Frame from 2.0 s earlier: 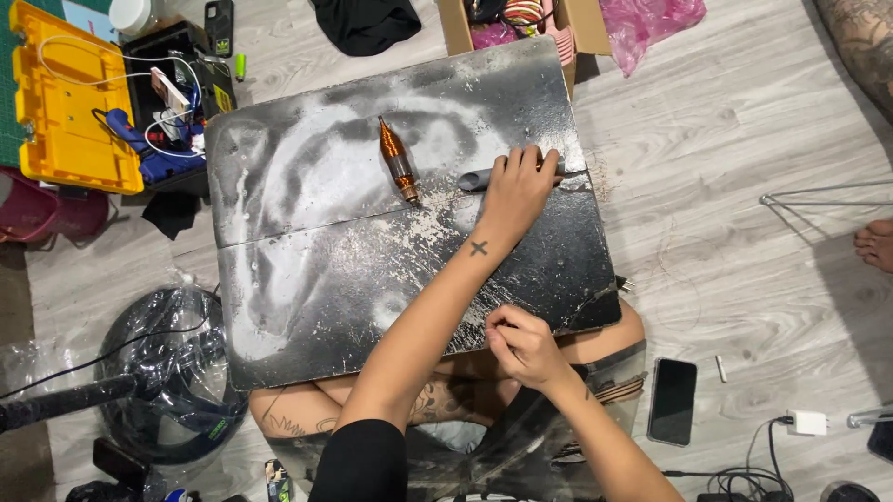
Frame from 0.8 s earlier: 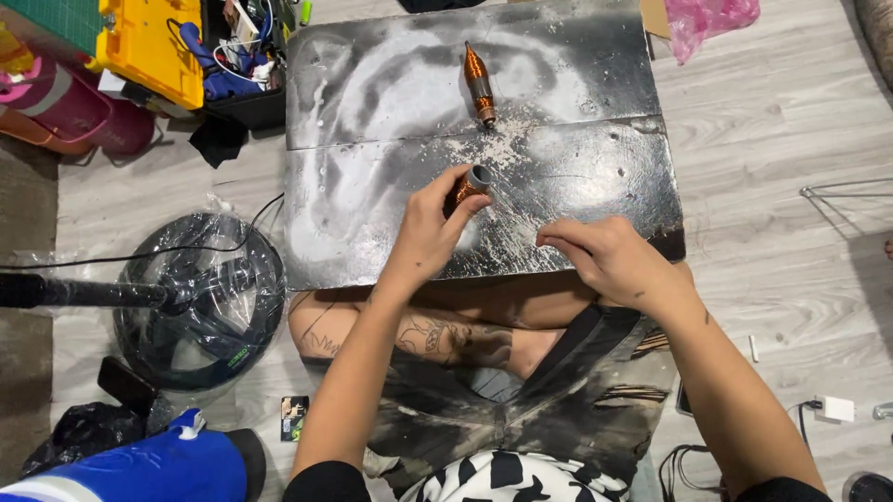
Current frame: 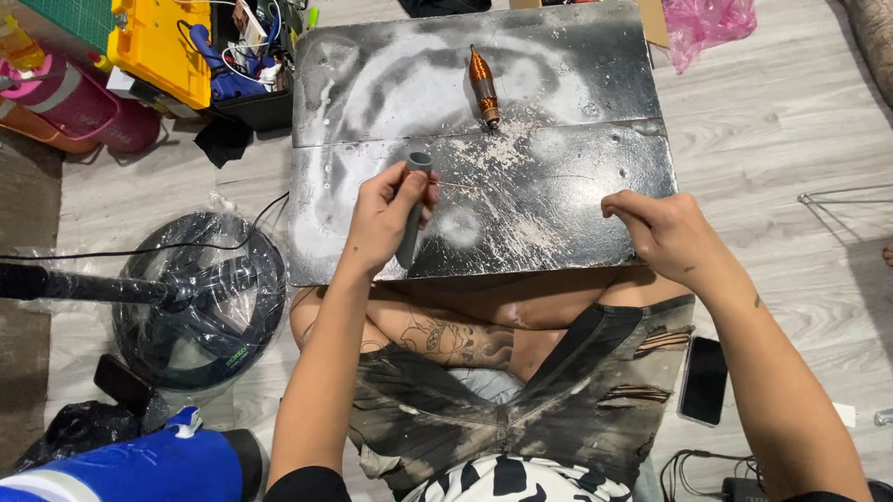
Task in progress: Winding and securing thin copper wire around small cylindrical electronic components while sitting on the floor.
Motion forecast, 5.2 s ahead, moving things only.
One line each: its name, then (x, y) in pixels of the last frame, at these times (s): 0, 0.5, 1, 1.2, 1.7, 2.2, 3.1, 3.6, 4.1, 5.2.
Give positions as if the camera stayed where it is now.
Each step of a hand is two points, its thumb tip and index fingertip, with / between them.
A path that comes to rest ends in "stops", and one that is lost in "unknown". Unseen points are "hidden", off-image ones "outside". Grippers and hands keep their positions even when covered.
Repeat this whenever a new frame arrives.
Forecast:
gray tube wound with copper wire: (414, 204) (406, 208) (496, 210) (480, 210) (421, 175) (383, 162) (196, 130) (123, 99) (327, 109) (459, 157)
left hand: (424, 173)/(440, 180) (418, 191)/(429, 195) (517, 210)/(511, 216) (499, 212)/(498, 220) (438, 164)/(442, 183) (393, 145)/(400, 167) (192, 63)/(208, 89) (67, 10)/(98, 35) (351, 107)/(346, 107) (482, 164)/(463, 160)
right hand: (622, 205)/(603, 211) (644, 218)/(629, 212) (536, 232)/(538, 222) (536, 239)/(536, 222) (553, 248)/(550, 231) (573, 256)/(570, 236) unknown

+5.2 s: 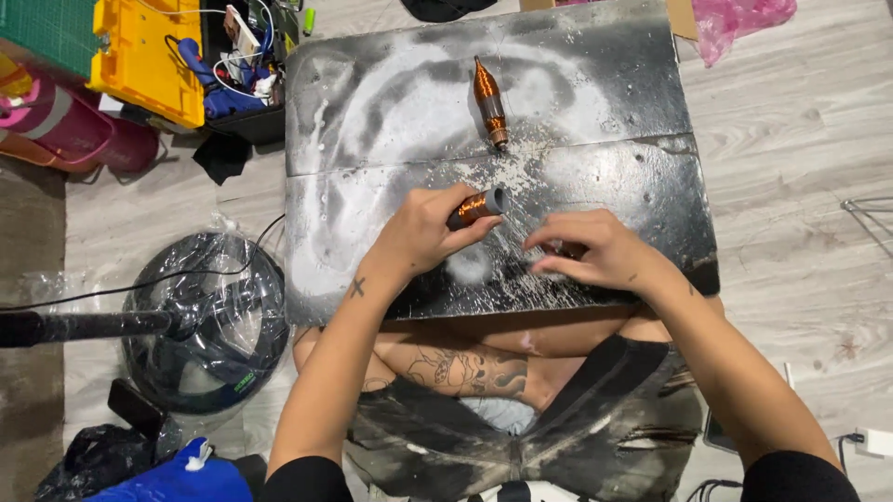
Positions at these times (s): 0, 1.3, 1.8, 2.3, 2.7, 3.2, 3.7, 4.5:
gray tube wound with copper wire: (472, 209) (471, 271) (489, 311) (494, 336) (493, 328) (498, 343) (501, 354) (468, 246)
left hand: (497, 219)/(476, 210) (491, 302)/(463, 277) (488, 330)/(482, 308) (487, 369)/(473, 338) (481, 361)/(463, 346) (480, 373)/(480, 352) (479, 380)/(473, 369) (468, 273)/(447, 273)
right hand: (532, 267)/(523, 245) (517, 325)/(505, 322) (520, 297)/(517, 297) (518, 290)/(515, 287) (513, 284)/(506, 284) (514, 286)/(510, 283) (522, 286)/(514, 284) (517, 310)/(514, 308)

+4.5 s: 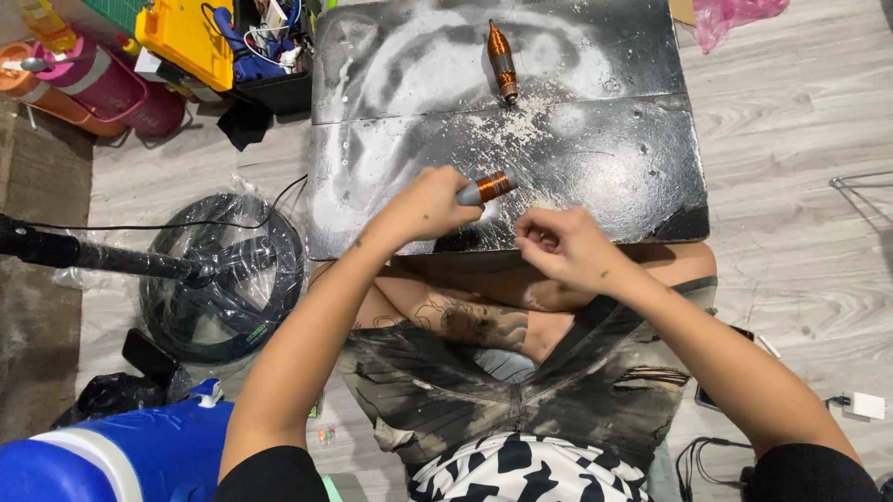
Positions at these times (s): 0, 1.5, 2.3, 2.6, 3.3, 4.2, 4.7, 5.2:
gray tube wound with copper wire: (479, 191) (470, 197) (489, 238) (495, 224) (466, 149) (468, 186) (476, 204) (482, 236)
left hand: (478, 215)/(458, 217) (466, 220)/(454, 217) (481, 257)/(476, 239) (482, 246)/(481, 230) (476, 171)/(461, 162) (469, 212)/(462, 196) (476, 229)/(471, 207) (464, 261)/(478, 229)
right hand: (523, 244)/(520, 241) (506, 250)/(505, 246) (528, 204)/(526, 201) (508, 227)/(506, 216) (534, 195)/(529, 177) (507, 228)/(498, 222) (513, 210)/(508, 209) (519, 186)/(516, 183)

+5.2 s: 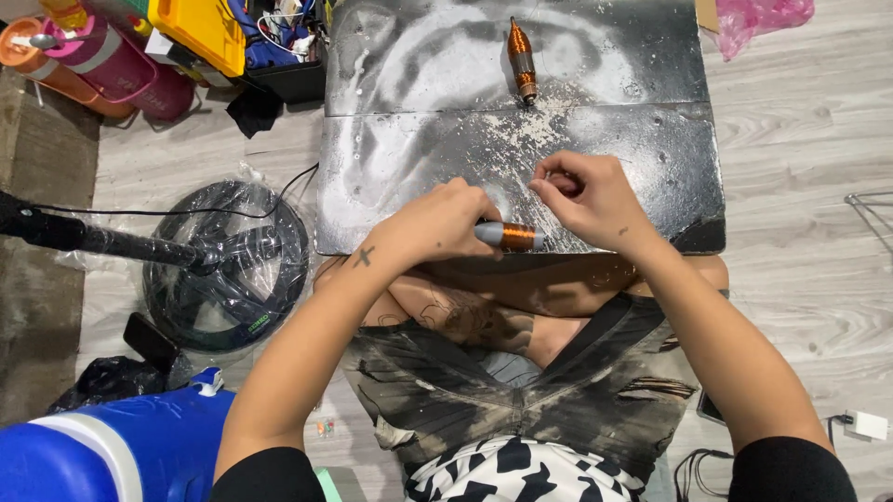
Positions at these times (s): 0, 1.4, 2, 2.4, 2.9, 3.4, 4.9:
gray tube wound with copper wire: (500, 234) (501, 211) (509, 236) (492, 188) (470, 141) (462, 196) (338, 218)
paint-stained black lap table: (522, 113) (522, 113) (522, 113) (522, 113) (522, 113) (522, 113) (525, 143)
left hand: (481, 259)/(495, 228) (503, 228)/(495, 213) (506, 260)/(499, 238) (522, 201)/(513, 192) (500, 132)/(495, 165) (460, 155)/(472, 181) (320, 184)/(344, 210)
right hand: (540, 186)/(537, 183) (542, 204)/(539, 204) (543, 202)/(542, 203) (529, 206)/(526, 200) (562, 175)/(561, 149) (512, 214)/(499, 210) (653, 204)/(731, 167)

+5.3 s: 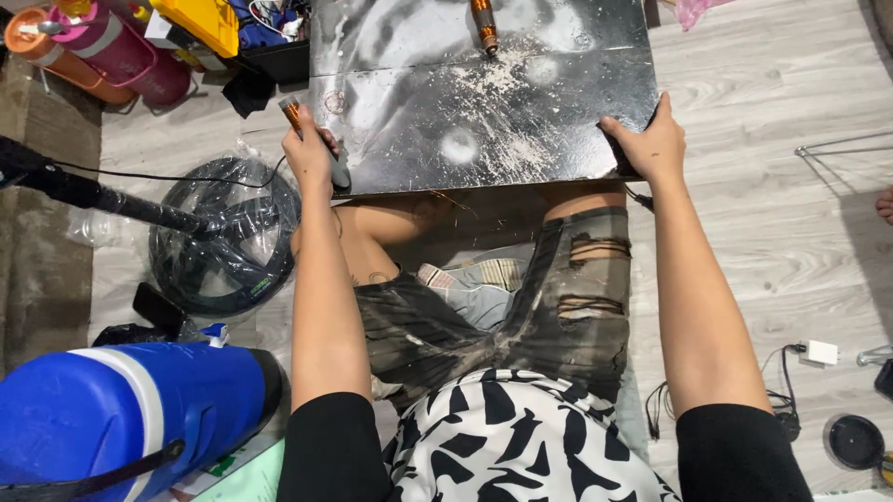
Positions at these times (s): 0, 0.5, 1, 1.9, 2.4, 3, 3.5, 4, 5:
gray tube wound with copper wire: (315, 145) (290, 140) (293, 157) (300, 209) (294, 211) (283, 192) (360, 145) (373, 80) (346, 101)
paint-stained black lap table: (483, 67) (484, 70) (483, 65) (489, 106) (492, 121) (496, 119) (493, 133) stops
left hand: (300, 107)/(320, 134) (292, 115)/(308, 131) (299, 135)/(313, 163) (307, 182)/(316, 222) (305, 189)/(306, 228) (298, 173)/(314, 189) (373, 118)/(381, 152) (386, 47)/(386, 83) (338, 60)/(354, 89)
right hand: (604, 121)/(666, 95) (607, 120)/(655, 98) (618, 121)/(660, 88) (635, 163)/(676, 124) (644, 182)/(688, 191) (644, 183)/(699, 164) (417, 109)/(402, 81) (472, 102)/(465, 82) (528, 42)/(527, 44)

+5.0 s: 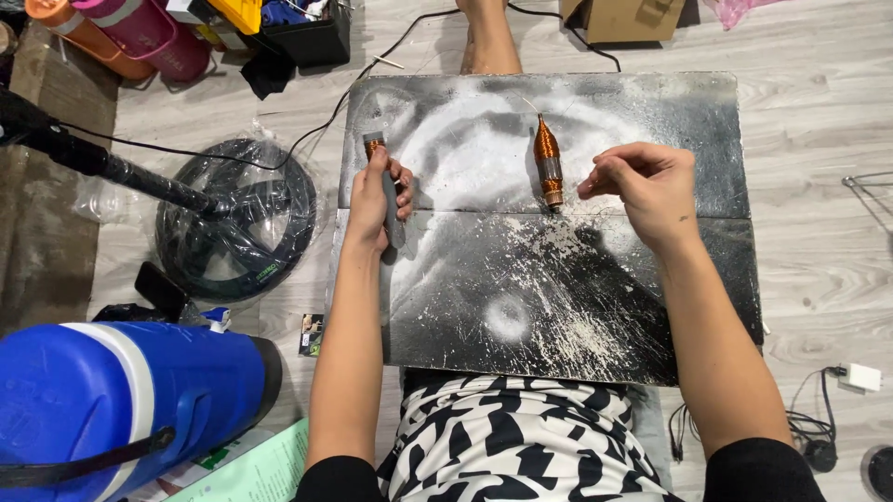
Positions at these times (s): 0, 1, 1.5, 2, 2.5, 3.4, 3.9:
gray tube wound with copper wire: (385, 188) (335, 203) (328, 185) (322, 179) (382, 196) (457, 195) (461, 204)
left hand: (380, 145)/(395, 174) (340, 175)/(351, 203) (337, 160)/(345, 184) (330, 155)/(338, 185) (404, 180)/(401, 203) (488, 194)/(479, 229) (499, 210)/(484, 233)
right hand: (601, 161)/(599, 161) (870, 184)/(835, 208) (822, 175)/(832, 200) (779, 182)/(799, 189) (762, 293)/(752, 265) (484, 293)/(469, 272) (487, 283)/(471, 265)

